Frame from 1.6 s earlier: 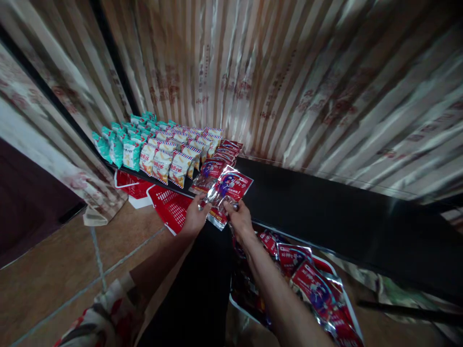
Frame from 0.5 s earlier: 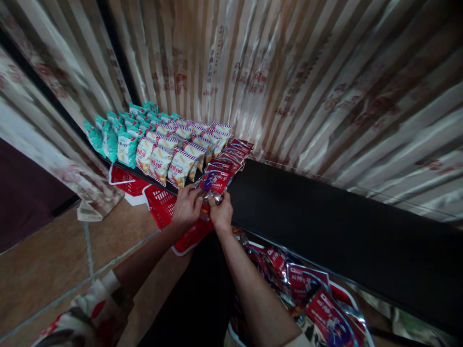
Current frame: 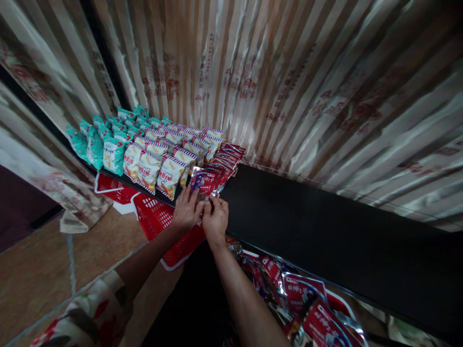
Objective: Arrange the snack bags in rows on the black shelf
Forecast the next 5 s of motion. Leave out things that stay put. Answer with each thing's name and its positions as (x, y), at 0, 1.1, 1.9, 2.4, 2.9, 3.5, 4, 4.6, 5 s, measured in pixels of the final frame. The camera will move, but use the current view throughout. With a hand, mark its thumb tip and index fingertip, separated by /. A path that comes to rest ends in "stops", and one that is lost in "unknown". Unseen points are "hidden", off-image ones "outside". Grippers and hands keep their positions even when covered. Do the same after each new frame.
red and silver snack bag: (200, 190) (208, 190) (212, 183) (213, 185) (204, 189) stops
left hand: (202, 203)/(199, 190) (206, 190)/(206, 185) (215, 186)/(214, 175) (216, 185)/(214, 171) (232, 204)/(229, 190) outside/(300, 335) outside outside outside
right hand: (210, 203)/(211, 196) (223, 185)/(227, 179) (224, 176)/(230, 169) (226, 177)/(231, 171) (255, 192)/(253, 186) (371, 337)/(353, 313) outside outside outside

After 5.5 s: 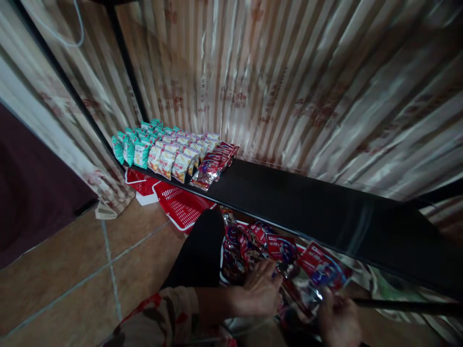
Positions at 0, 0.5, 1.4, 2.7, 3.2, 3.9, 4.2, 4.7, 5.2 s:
red and silver snack bag: (317, 277) (261, 210) (203, 179) (207, 172) (209, 169) (211, 167) stops
left hand: (284, 298)/(286, 274) (246, 232)/(245, 216) (192, 191)/(195, 184) (203, 182)/(202, 173) (204, 178)/(204, 169) (204, 176)/(208, 168) (206, 175)/(209, 167) (211, 170)/(212, 163) (212, 171)/(213, 163)
right hand: (321, 285)/(323, 294) (269, 216)/(273, 220) (207, 185)/(208, 179) (211, 180)/(215, 174) (209, 177)/(215, 173) (210, 172)/(220, 167) (211, 171)/(223, 165) (212, 171)/(221, 167) (218, 163)/(222, 157)

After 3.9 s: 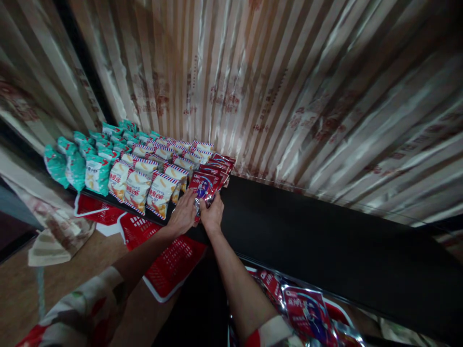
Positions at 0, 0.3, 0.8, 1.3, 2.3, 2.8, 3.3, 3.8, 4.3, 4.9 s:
red and silver snack bag: (203, 193) (203, 192) (205, 192) (203, 192) (202, 192) (193, 205) stops
red and silver snack bag: hidden hidden hidden hidden hidden hidden outside outside outside (339, 341)
left hand: (194, 207)/(198, 195) (197, 206)/(201, 194) (204, 198)/(204, 187) (205, 199)/(205, 187) (206, 200)/(205, 188) (276, 292)/(277, 275) outside outside outside (293, 335)/(297, 325)
right hand: (202, 201)/(215, 191) (204, 199)/(219, 189) (205, 199)/(216, 191) (213, 190)/(217, 180) (236, 187)/(231, 183) (380, 306)/(371, 286) outside outside outside outside

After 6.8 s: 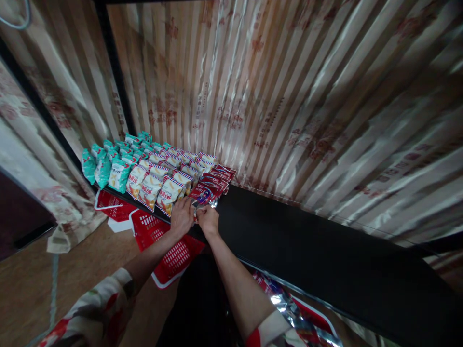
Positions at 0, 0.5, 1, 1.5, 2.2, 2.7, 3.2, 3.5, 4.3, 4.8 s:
red and silver snack bag: outside outside outside outside outside outside outside outside outside (299, 311)
left hand: (191, 206)/(192, 199) (196, 201)/(199, 194) (201, 204)/(202, 194) (200, 204)/(200, 194) (216, 219)/(218, 211) outside outside/(251, 334) (253, 345)/(248, 329) (280, 341)/(269, 319) (295, 305)/(285, 297)

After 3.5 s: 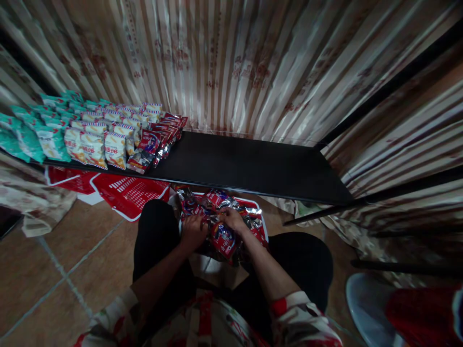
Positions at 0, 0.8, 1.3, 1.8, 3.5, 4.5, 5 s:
red and silver snack bag: (225, 235) (233, 207) (219, 184) (186, 169) (140, 143) (149, 142) (150, 142)
left hand: (204, 224)/(203, 219) (209, 209)/(208, 205) (214, 187)/(213, 187) (187, 173)/(184, 168) (147, 160)/(142, 150) (154, 160)/(146, 147) (151, 159)/(147, 147)
right hand: (218, 217)/(219, 213) (250, 214)/(249, 209) (230, 197)/(227, 195) (195, 175)/(196, 175) unknown

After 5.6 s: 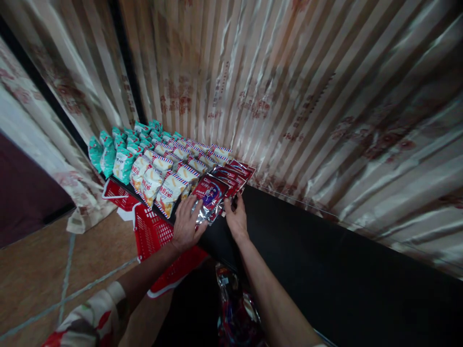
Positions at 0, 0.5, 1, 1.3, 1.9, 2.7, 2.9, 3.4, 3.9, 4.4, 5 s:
red and silver snack bag: hidden hidden hidden hidden hidden outside (267, 346) outside outside outside (300, 326)
left hand: (205, 221)/(203, 201) (191, 234)/(190, 216) (187, 231)/(188, 217) (186, 232)/(183, 216) (227, 288)/(237, 275) outside outside unknown
right hand: (227, 200)/(237, 191) (226, 210)/(231, 206) (202, 218)/(203, 212) (206, 220)/(203, 213) (258, 250)/(252, 240) outside/(294, 343) (279, 341)/(272, 326) outside outside outside outside/(315, 342)

